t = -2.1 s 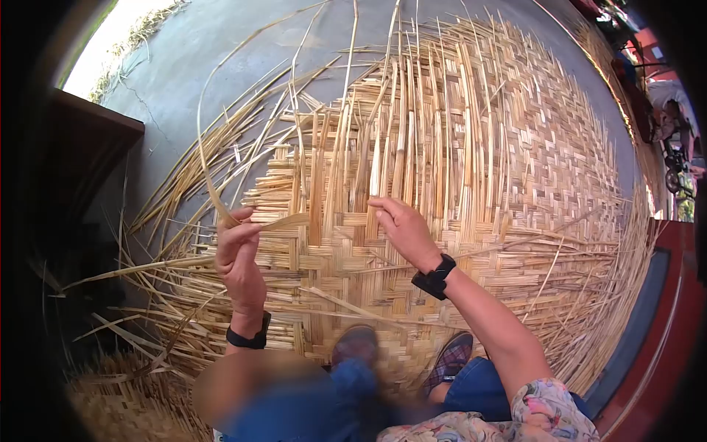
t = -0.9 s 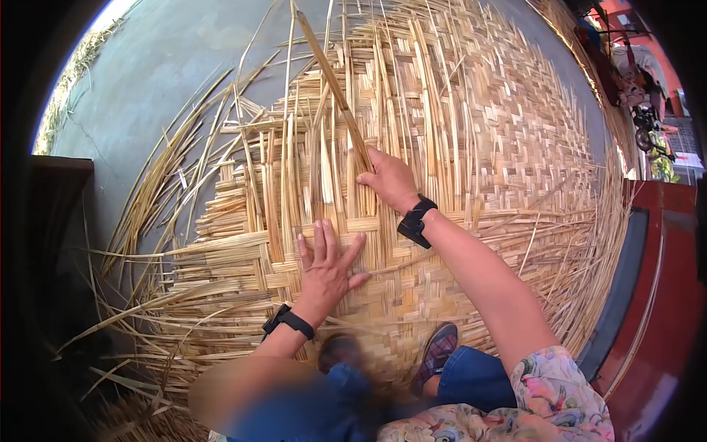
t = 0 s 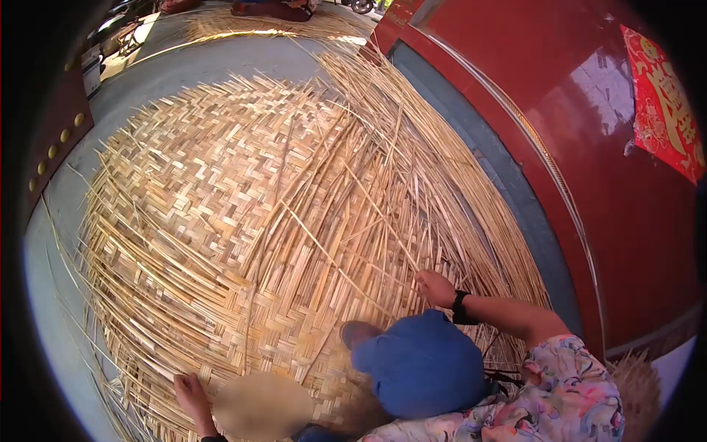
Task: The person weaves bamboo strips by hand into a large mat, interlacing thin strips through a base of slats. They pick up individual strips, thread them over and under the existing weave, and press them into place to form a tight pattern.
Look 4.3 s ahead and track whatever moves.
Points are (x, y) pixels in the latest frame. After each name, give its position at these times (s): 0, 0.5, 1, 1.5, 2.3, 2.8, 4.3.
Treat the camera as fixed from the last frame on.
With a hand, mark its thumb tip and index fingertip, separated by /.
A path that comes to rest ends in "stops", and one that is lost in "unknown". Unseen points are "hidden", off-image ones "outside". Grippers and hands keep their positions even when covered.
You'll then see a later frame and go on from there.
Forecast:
long flat bamboo strip: hidden hidden hidden hidden (429, 212) (240, 294) (316, 314)

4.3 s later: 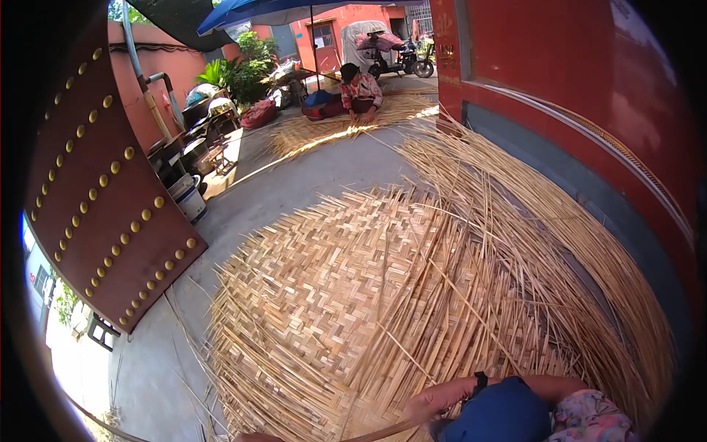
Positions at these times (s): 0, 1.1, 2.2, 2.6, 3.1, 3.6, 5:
long flat bamboo strip: (359, 438) (255, 434) (298, 439) (311, 441) (255, 329) (264, 332) (268, 335)
long bamboo slat: hidden hidden hidden hidden hidden (266, 367) (216, 379)
left hand: outside/(274, 440) (297, 425)/(292, 423) outside outside (285, 412)/(288, 409) (293, 390)/(294, 385) (267, 396)/(255, 392)
right hand: (417, 419)/(418, 420) (333, 426)/(340, 431) (362, 420)/(368, 421) (366, 424)/(372, 422) (321, 365)/(324, 370) (311, 369)/(314, 372) (308, 384)/(310, 384)

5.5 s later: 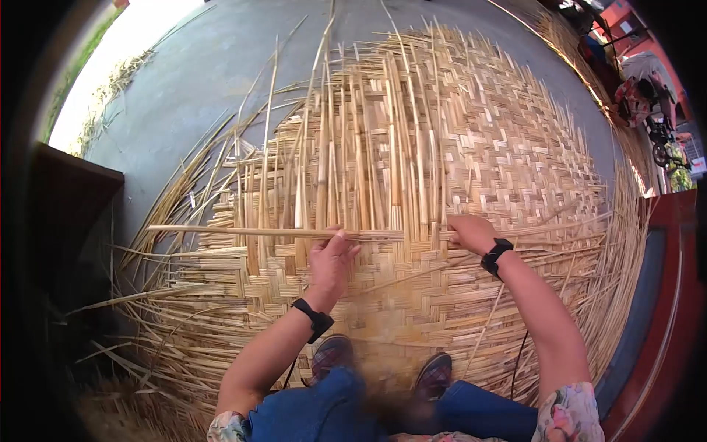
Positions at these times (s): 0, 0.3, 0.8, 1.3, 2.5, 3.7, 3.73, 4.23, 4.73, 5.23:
long flat bamboo strip: (309, 233) (301, 235) (314, 236) (310, 257) (309, 234) (306, 237) (306, 237) (304, 234) (302, 234) (307, 237)
left hand: (345, 230)/(346, 228) (316, 231)/(330, 234) (326, 246)/(331, 243) (373, 187)/(361, 203) (327, 234)/(325, 232) (279, 234)/(286, 233) (278, 234)/(285, 232) (278, 238)/(279, 223) (272, 245)/(278, 230) (274, 241)/(275, 240)
right hand: (455, 237)/(458, 231) (460, 240)/(464, 230) (409, 240)/(409, 224) (400, 238)/(401, 235) (408, 247)/(400, 224) (392, 272)/(393, 233) (392, 272)/(393, 233) (391, 270)/(393, 232) (392, 271)/(394, 232) (417, 265)/(428, 228)

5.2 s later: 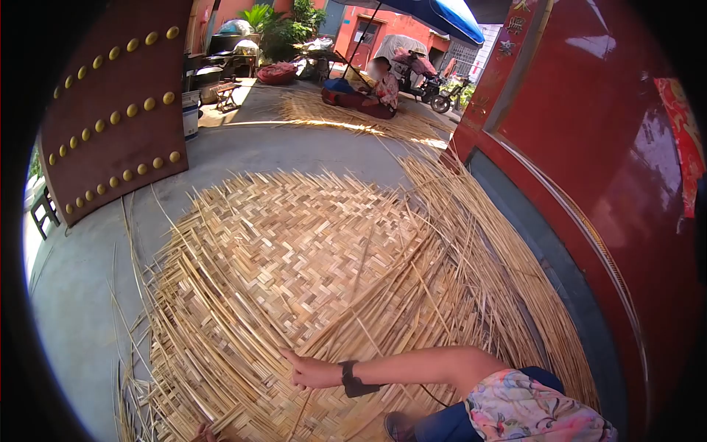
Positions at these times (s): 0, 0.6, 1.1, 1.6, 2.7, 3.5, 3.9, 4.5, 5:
long flat bamboo strip: (223, 421) (201, 430) (203, 427) (222, 430) (195, 420) (197, 420) (198, 420) outside outside
left hand: (206, 437)/(208, 436) (210, 427)/(198, 417) (208, 409)/(205, 404) (218, 406)/(214, 401) (203, 417)/(207, 409) (204, 414)/(204, 403) (209, 418)/(206, 405) (214, 427)/(214, 426) (186, 432)/(185, 430)
right hand: (292, 387)/(278, 360) (520, 102)/(502, 58) (230, 403)/(214, 392) (239, 410)/(239, 407) (217, 383)/(220, 373) (224, 392)/(228, 384) (225, 395)/(229, 389) (227, 394)/(229, 385) (214, 434)/(208, 428)

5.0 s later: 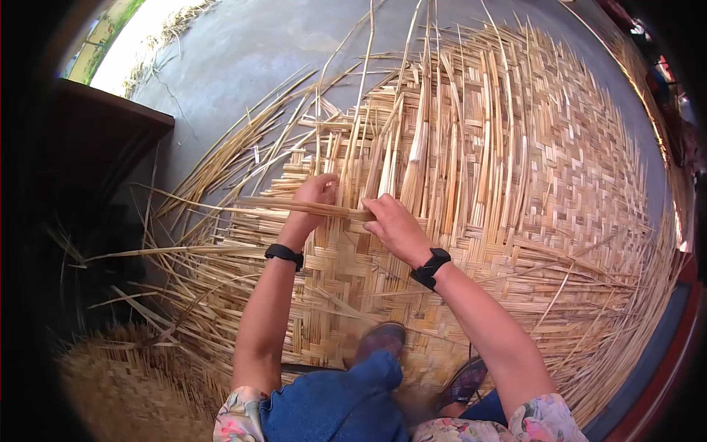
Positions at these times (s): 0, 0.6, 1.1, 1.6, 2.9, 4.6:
long flat bamboo strip: (320, 209) (342, 259) (360, 202) (304, 214) (318, 212) hidden
thin bamboo slats: (356, 127) (362, 116) (335, 117) (351, 129) (351, 129) hidden
left hand: (334, 191)/(335, 188) (363, 202)/(361, 189) (358, 202)/(357, 187) (284, 217)/(284, 217) (291, 196)/(291, 192) (330, 212)/(332, 204)
right hand: (370, 225)/(371, 213) (376, 236)/(372, 227) (371, 216)/(372, 211) (368, 205)/(367, 193) (329, 194)/(328, 190) (413, 308)/(416, 304)

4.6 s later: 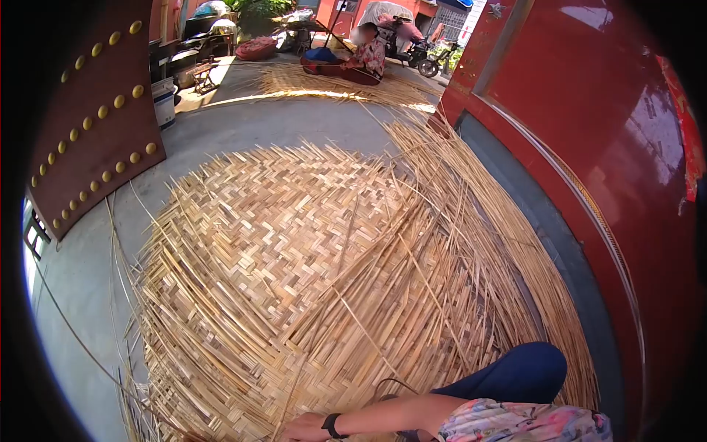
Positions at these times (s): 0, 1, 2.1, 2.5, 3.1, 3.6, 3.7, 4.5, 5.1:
left hand: (205, 441)/(201, 436) (185, 419)/(177, 407) (249, 441)/outside outside (186, 439)/(183, 441) outside/(185, 440) outside/(181, 439) (182, 437)/(177, 427) (237, 420)/(203, 416)
right hand: (293, 439)/(293, 435) (288, 440)/(291, 436) outside/(290, 440) outside/(289, 438) outside/(290, 440) outside/(290, 439) (294, 441)/(290, 438) (294, 441)/(293, 436) (265, 332)/(263, 328)

